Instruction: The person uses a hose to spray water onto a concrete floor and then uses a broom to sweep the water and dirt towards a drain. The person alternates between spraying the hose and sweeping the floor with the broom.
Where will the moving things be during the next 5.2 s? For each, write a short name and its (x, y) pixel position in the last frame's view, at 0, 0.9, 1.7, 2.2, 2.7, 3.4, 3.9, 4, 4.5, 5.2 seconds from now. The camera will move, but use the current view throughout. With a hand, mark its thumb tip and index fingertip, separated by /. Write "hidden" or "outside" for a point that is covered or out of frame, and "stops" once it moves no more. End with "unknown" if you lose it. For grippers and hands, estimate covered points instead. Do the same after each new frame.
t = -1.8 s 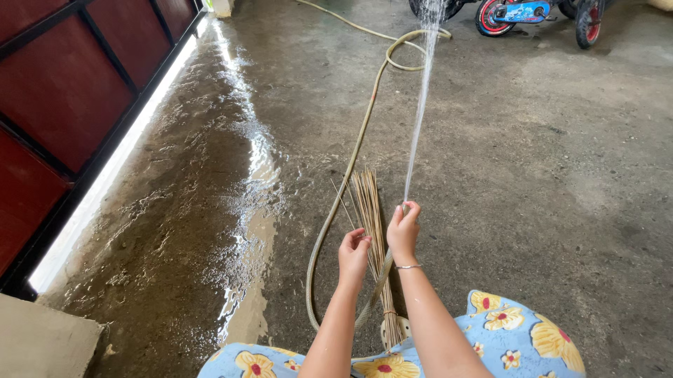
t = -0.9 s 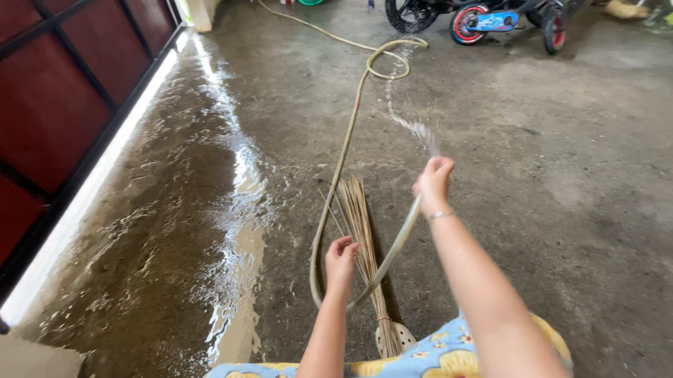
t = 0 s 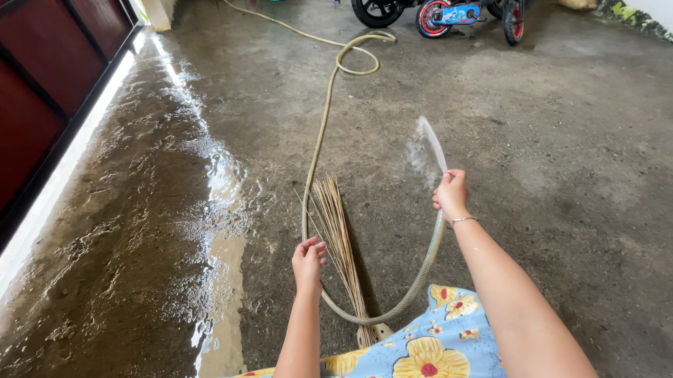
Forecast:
left hand: (316, 246)/(316, 239) (316, 245)/(317, 240) (315, 247)/(316, 240) (315, 246)/(315, 240) (312, 245)/(312, 238) (308, 245)/(308, 239) (292, 252)/(292, 246) (288, 254)/(288, 248) (280, 257)/(280, 250) (288, 254)/(289, 247)
right hand: (446, 175)/(447, 174) (443, 163)/(444, 162) (438, 157)/(440, 157) (435, 161)/(438, 160) (425, 168)/(428, 167) (403, 183)/(405, 184) (386, 179)/(384, 171) (382, 183)/(382, 177) (376, 187)/(382, 186) (384, 180)/(389, 181)

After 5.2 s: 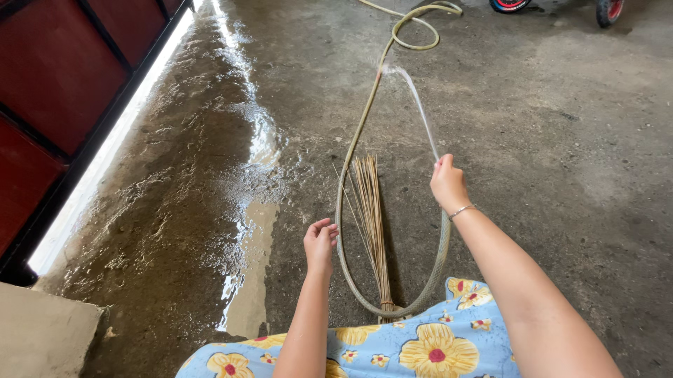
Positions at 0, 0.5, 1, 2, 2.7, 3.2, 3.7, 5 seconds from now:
left hand: (327, 228)/(329, 221) (302, 234)/(303, 228) (285, 238)/(285, 231) (285, 239)/(286, 231) (284, 239)/(284, 232) (281, 240)/(282, 233) stops
right hand: (436, 164)/(442, 165) (400, 156)/(405, 156) (375, 165)/(380, 164) (371, 161)/(375, 158) (364, 176)/(368, 174) (347, 187)/(347, 179) (350, 186)/(352, 179) (340, 169)/(343, 164)

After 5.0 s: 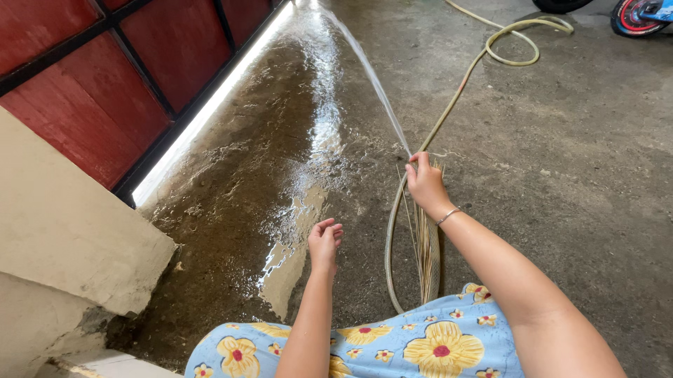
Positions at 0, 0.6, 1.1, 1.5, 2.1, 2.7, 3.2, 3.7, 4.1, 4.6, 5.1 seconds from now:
yellowish garden hose: (426, 145) (426, 144) (414, 160) (409, 163) (396, 172) (393, 170) (393, 172) (392, 173) stops
left hand: (332, 227)/(334, 221) (330, 228)/(331, 221) (335, 226)/(337, 219) (343, 225)/(343, 219) (308, 231)/(310, 226) (313, 231)/(312, 226) (310, 233)/(309, 228) (308, 232)/(308, 227) stops
right hand: (408, 166)/(412, 161) (408, 162)/(414, 157) (388, 184)/(391, 182) (365, 223)/(371, 218) (347, 238)/(352, 234) (338, 238)/(343, 235) (329, 238)/(334, 234) (329, 230)/(334, 225) (330, 226)/(336, 220) (326, 238)/(332, 232) (323, 234)/(328, 229)

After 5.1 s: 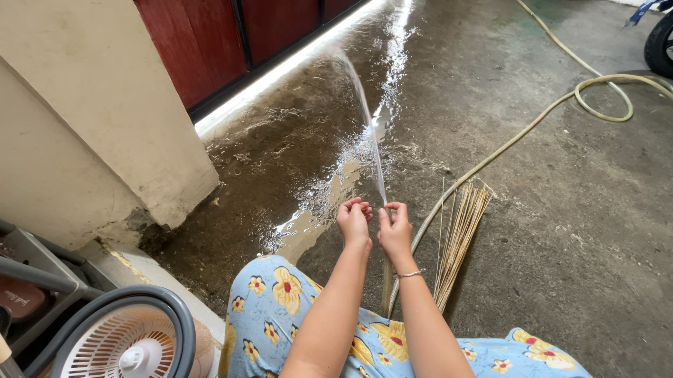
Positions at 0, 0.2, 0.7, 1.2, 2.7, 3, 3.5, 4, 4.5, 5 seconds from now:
right hand: (380, 211)/(386, 208) (385, 208)/(392, 205) (397, 204)/(403, 201) (382, 213)/(387, 211) (393, 205)/(399, 204) (402, 203)/(407, 202) (400, 204)/(406, 202) (377, 215)/(381, 212) (392, 205)/(397, 205) (382, 208)/(388, 207)

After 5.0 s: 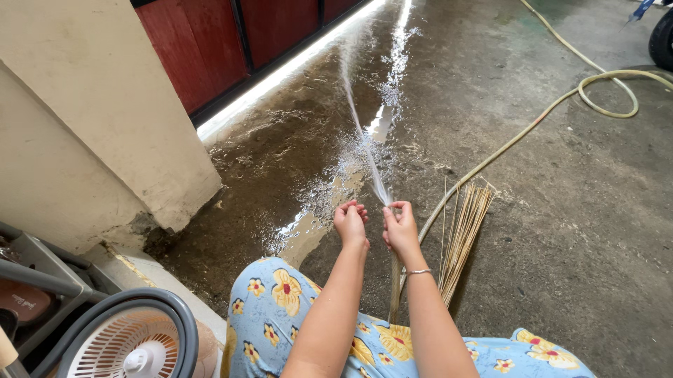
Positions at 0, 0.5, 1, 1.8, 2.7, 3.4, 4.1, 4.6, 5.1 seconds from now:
left hand: (354, 207)/(355, 203) (354, 211)/(355, 207) (356, 211)/(357, 207) (355, 209)/(357, 206) (352, 183)/(345, 177) (343, 176)/(325, 159) (284, 206)/(278, 190) (304, 199)/(310, 187) (336, 211)/(342, 198)
right hand: (384, 208)/(390, 207) (426, 214)/(426, 210) (381, 225)/(380, 221) (383, 210)/(385, 207) (393, 209)/(395, 207) (364, 219)/(366, 215) (351, 221)/(351, 217) (330, 233)/(331, 228) (345, 226)/(346, 221)

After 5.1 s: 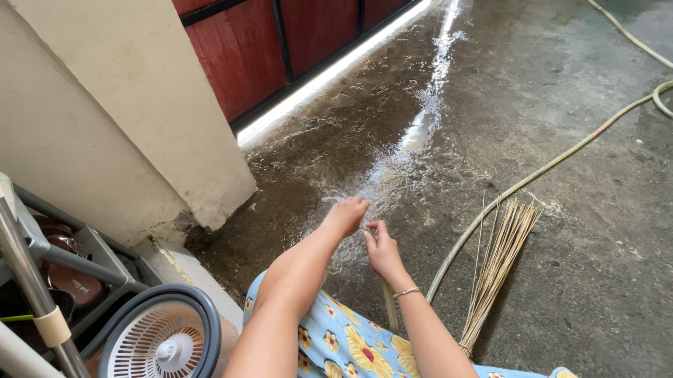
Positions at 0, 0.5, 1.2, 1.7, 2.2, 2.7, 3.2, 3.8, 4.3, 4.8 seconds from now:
left hand: (358, 218)/(365, 205) (370, 225)/(371, 218) (372, 225)/(374, 217) (344, 205)/(345, 206) (334, 232)/(331, 222) (335, 235)/(333, 227) (337, 234)/(333, 227) (330, 230)/(325, 223) (301, 222)/(290, 215) (308, 221)/(298, 216)
right hand: (365, 233)/(367, 228) (367, 235)/(370, 226) (369, 235)/(362, 231) (365, 233)/(363, 219) (375, 230)/(380, 223) (375, 228)/(380, 222) (375, 228)/(380, 223) (362, 235)/(367, 231) (335, 255)/(338, 249) (342, 244)/(346, 238)

